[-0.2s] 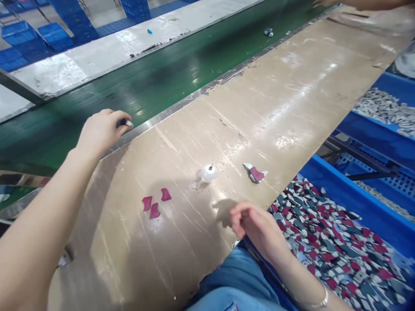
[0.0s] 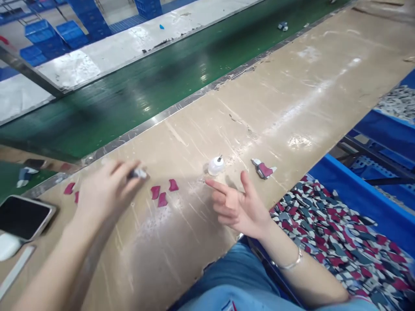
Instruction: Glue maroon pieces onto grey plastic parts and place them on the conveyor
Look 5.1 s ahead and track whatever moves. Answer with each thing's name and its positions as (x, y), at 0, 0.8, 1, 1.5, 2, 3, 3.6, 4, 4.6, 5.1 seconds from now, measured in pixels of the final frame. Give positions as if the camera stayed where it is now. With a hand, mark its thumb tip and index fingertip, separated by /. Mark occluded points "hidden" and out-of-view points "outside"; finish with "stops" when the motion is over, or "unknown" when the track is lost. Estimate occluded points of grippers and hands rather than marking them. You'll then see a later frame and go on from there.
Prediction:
grey and white plastic part: (138, 174) (143, 264) (139, 262) (139, 264) (138, 263) (140, 263) (140, 262) (140, 263) (141, 258) (148, 255)
translucent glue bottle: (216, 166) (188, 229) (175, 245) (173, 245) (170, 259) (174, 267) (167, 258) (184, 226) (210, 178) (210, 178)
maroon plastic piece: (162, 200) (162, 200) (162, 200) (162, 200) (162, 200) (162, 200) (162, 200) (162, 200) (162, 200) (150, 218)
left hand: (140, 171)/(138, 163) (156, 261)/(141, 250) (155, 260)/(138, 247) (156, 259)/(137, 247) (153, 263)/(138, 248) (153, 262)/(138, 249) (156, 261)/(139, 248) (155, 260)/(137, 235) (157, 256)/(131, 235) (162, 253)/(140, 230)
right hand: (235, 169)/(205, 185) (166, 252)/(175, 224) (155, 270)/(161, 242) (153, 268)/(158, 239) (153, 282)/(152, 251) (157, 289)/(157, 255) (153, 271)/(151, 243) (178, 234)/(171, 225) (160, 232)/(159, 218) (159, 229)/(153, 230)

